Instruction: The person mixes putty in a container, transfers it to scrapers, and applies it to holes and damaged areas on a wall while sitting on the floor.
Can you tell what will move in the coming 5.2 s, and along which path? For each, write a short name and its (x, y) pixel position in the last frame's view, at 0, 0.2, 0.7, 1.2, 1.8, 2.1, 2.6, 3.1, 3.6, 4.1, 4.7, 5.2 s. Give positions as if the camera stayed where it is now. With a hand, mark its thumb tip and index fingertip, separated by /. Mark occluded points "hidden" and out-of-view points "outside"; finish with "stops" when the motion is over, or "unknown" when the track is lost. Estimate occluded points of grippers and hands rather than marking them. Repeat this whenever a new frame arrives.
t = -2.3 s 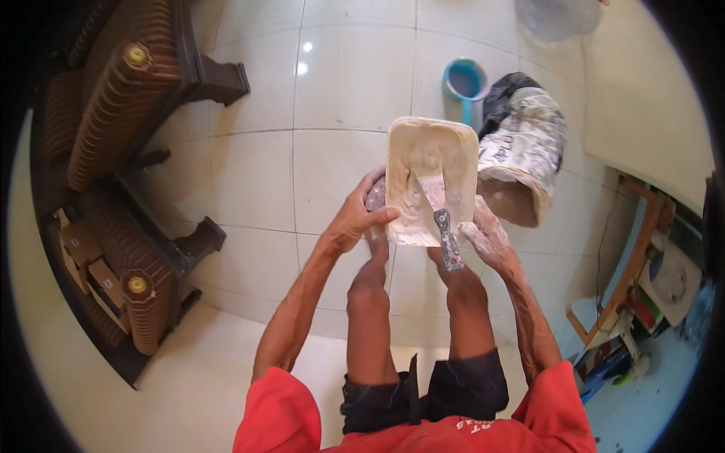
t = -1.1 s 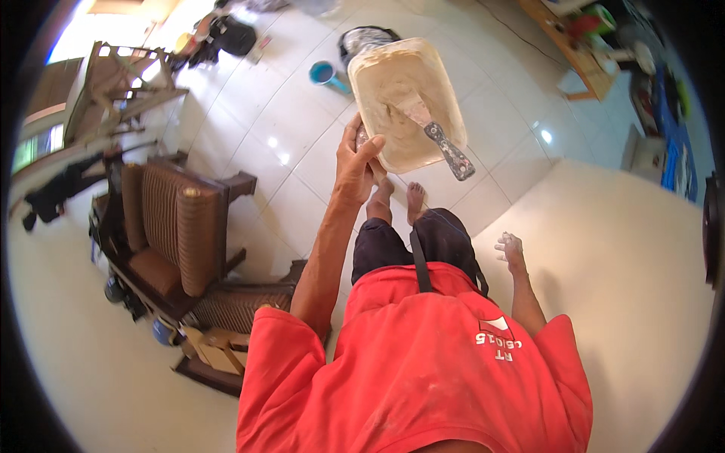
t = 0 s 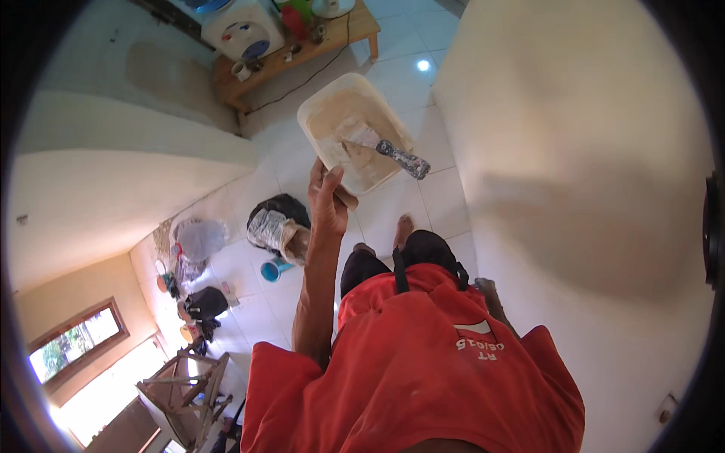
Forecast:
cream plastic putty tub: (356, 133) (355, 121) (371, 75) (407, 19) outside outside outside outside outside outside outside outside
narrow putty knife with dark handle: (383, 146) (380, 137) (389, 93) (424, 33) outside outside outside outside outside outside outside outside
small wooden brush: (346, 197) (341, 180) (342, 122) (380, 52) outside outside outside outside outside hidden hidden hidden
left hand: (338, 168)/(336, 148) (334, 149)/(331, 134) (345, 95)/(345, 84) (386, 28)/(381, 26) outside outside outside outside outside outside outside outside
right hand: (477, 278)/(474, 279) (477, 242)/(474, 242) (441, 265)/(440, 264) (478, 209)/(475, 212) (467, 143)/(464, 148) (473, 100)/(470, 106) (488, 41)/(485, 47) (488, 13)/(486, 20) outside outside/(513, 4) (532, 6)/(529, 14) (527, 1)/(525, 9)

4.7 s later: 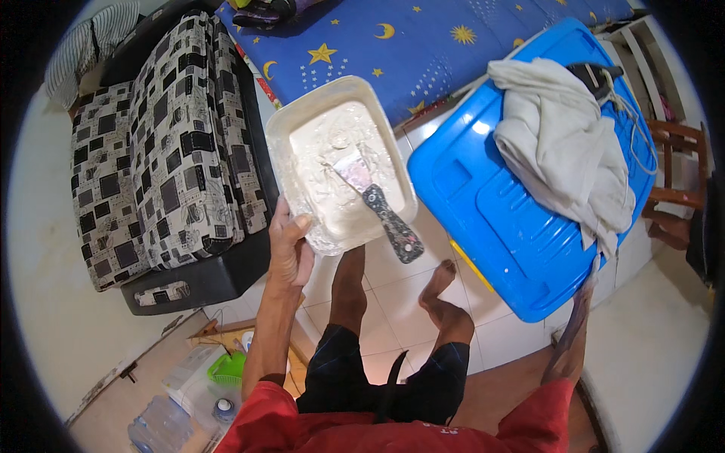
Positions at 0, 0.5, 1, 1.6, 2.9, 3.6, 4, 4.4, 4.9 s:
cream plastic putty tub: (341, 164) (357, 267) (369, 327) (303, 231) outside hidden hidden hidden hidden
narrow putty knife with dark handle: (373, 197) (382, 287) (393, 338) (342, 267) outside hidden hidden hidden hidden
storage box with blue lid: (530, 172) (524, 160) (515, 159) (507, 212) (532, 226) stops
left hand: (306, 217)/(305, 182) (335, 319)/(327, 276) (351, 373)/(342, 336) (269, 296)/(269, 244) (120, 33)/(161, 11) unknown
right hand: (600, 257)/(588, 250) (596, 256)/(585, 244) (569, 284)/(560, 269) (536, 324)/(533, 330) (417, 302)/(413, 301) (529, 220)/(520, 223) (595, 200)/(589, 204) (588, 192)/(586, 189) (660, 154)/(654, 154)

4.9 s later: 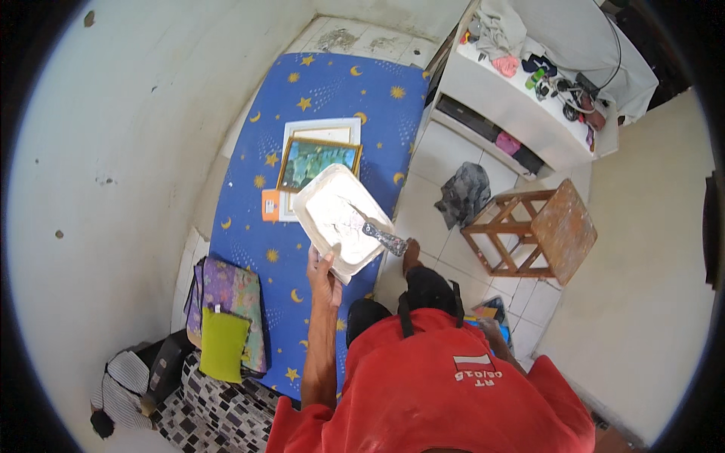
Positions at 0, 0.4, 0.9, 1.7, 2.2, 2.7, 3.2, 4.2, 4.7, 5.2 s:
cream plastic putty tub: (343, 220) (366, 103) (359, 25) outside outside outside outside (310, 36) stops
narrow putty knife with dark handle: (370, 230) (394, 111) (379, 26) outside outside outside outside (316, 35) stops
small wooden brush: (341, 275) (359, 155) (358, 57) outside outside outside outside (304, 44) (302, 59) (302, 54)
left hand: (330, 252)/(324, 233) (350, 139)/(341, 132) (344, 50)/(339, 54) outside outside outside outside (308, 45)/(305, 47) (304, 62)/(297, 61) (309, 73)/(301, 71)
right hand: (481, 320)/(477, 321) (509, 245)/(506, 246) (500, 205)/(498, 209) (483, 100)/(481, 106) (426, 46)/(427, 54) (423, 20)/(425, 27) (399, 1)/(400, 6) (340, 54)/(337, 55) (339, 50)/(338, 50) (351, 52)/(346, 50)

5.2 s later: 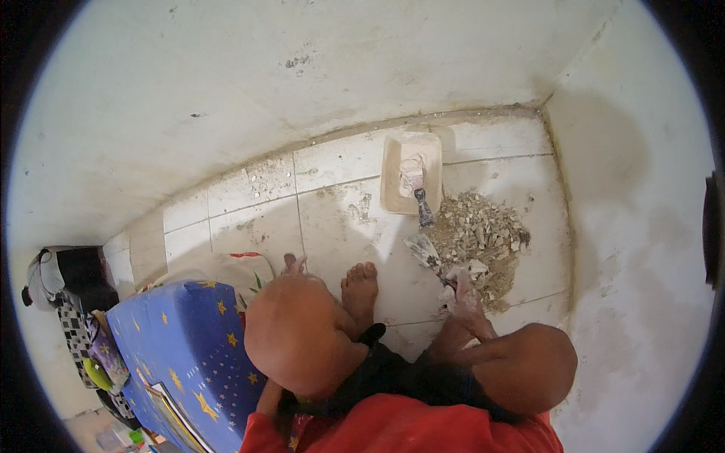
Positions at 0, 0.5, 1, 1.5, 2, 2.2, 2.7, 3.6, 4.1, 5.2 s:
narrow putty knife with dark handle: (419, 194) (419, 194) (419, 194) (398, 202) (385, 201) (379, 198) (368, 201) (366, 204) (377, 197) (366, 192)
wide scraper with orange and black handle: (437, 267) (480, 240) (454, 196) (468, 214) (457, 216) (447, 210) (444, 200) (465, 179) (449, 190) (460, 172)
small wooden brush: (324, 220) (314, 232) stops
left hand: (303, 271)/(295, 250) (372, 224)/(374, 203) (417, 211)/(421, 233) (401, 206)/(405, 215) (383, 214)/(387, 217) (373, 213)/(373, 208) (358, 216)/(360, 202) (354, 216)/(358, 208) (364, 200)/(378, 218) (364, 210)/(368, 212)
right hand: (444, 295)/(448, 274) (501, 282)/(500, 245) (466, 223)/(469, 209) (478, 233)/(475, 225) (472, 231)/(468, 233) (462, 224)/(457, 226) (460, 212)/(456, 213) (481, 193)/(482, 197) (463, 200)/(458, 199) (473, 185)/(473, 192)

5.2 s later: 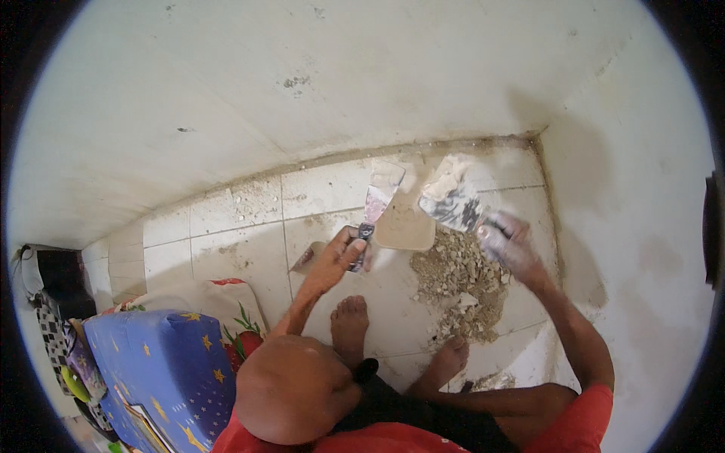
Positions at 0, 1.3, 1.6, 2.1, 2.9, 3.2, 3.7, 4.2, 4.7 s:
narrow putty knife with dark handle: (368, 225) (359, 201) (360, 198) (368, 209) (366, 202) (358, 203) (364, 202) (291, 221) (360, 260)
wide scraper with orange and black handle: (473, 216) (412, 208) (458, 187) (450, 171) (405, 203) (439, 176) (480, 164) (477, 152) (497, 180)
left hand: (363, 243)/(366, 244) (354, 223)/(350, 202) (355, 222)/(357, 205) (364, 231)/(361, 215) (364, 222)/(355, 210) (361, 226)/(353, 217) (357, 222)/(363, 216) (282, 265)/(292, 258) (358, 277)/(359, 267)
right hand: (481, 227)/(479, 232) (420, 226)/(410, 223) (460, 207)/(449, 202) (447, 194)/(438, 191) (407, 220)/(401, 221) (437, 194)/(429, 193) (486, 189)/(485, 174) (486, 177)/(479, 164) (513, 199)/(490, 192)

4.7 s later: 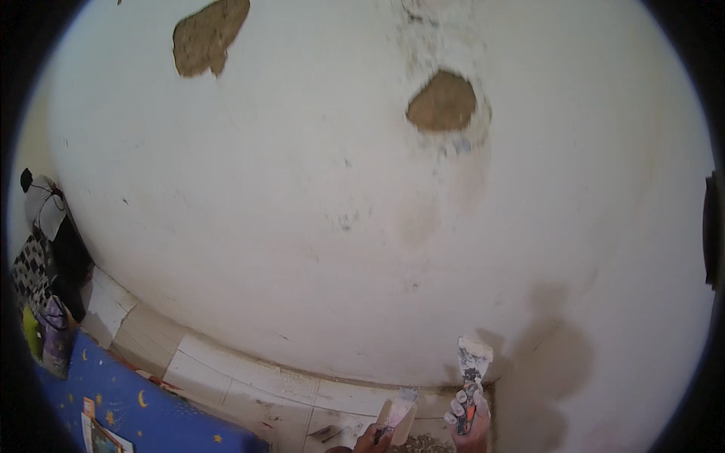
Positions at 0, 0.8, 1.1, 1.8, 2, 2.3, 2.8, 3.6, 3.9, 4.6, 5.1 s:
narrow putty knife with dark handle: (389, 425) (190, 444) (149, 420) (146, 405) (143, 407) (148, 396) (190, 382) (179, 388) (190, 410) (199, 451) (195, 441)
wide scraper with orange and black handle: (471, 383) (471, 162) (436, 165) (383, 145) (371, 143) (313, 152) (415, 174) (451, 271) (495, 197) (499, 212) (499, 267)
left hand: (387, 433)/(385, 430) (188, 452)/(193, 452) (148, 426)/(150, 429) (144, 409)/(145, 413) (141, 411)/(140, 414) (142, 400)/(144, 404) (180, 394)/(184, 397) (169, 398)/(173, 402) (181, 417)/(184, 418) outside (188, 446)/(190, 447)
right hand: (478, 390)/(467, 388) (464, 173)/(449, 175) (414, 163)/(420, 163) (347, 131)/(403, 149) (326, 129)/(385, 148) (273, 156)/(322, 150) (395, 181)/(404, 174) (420, 264)/(433, 242) (511, 238)/(507, 179) (511, 247)/(494, 201) (497, 293)/(502, 265)

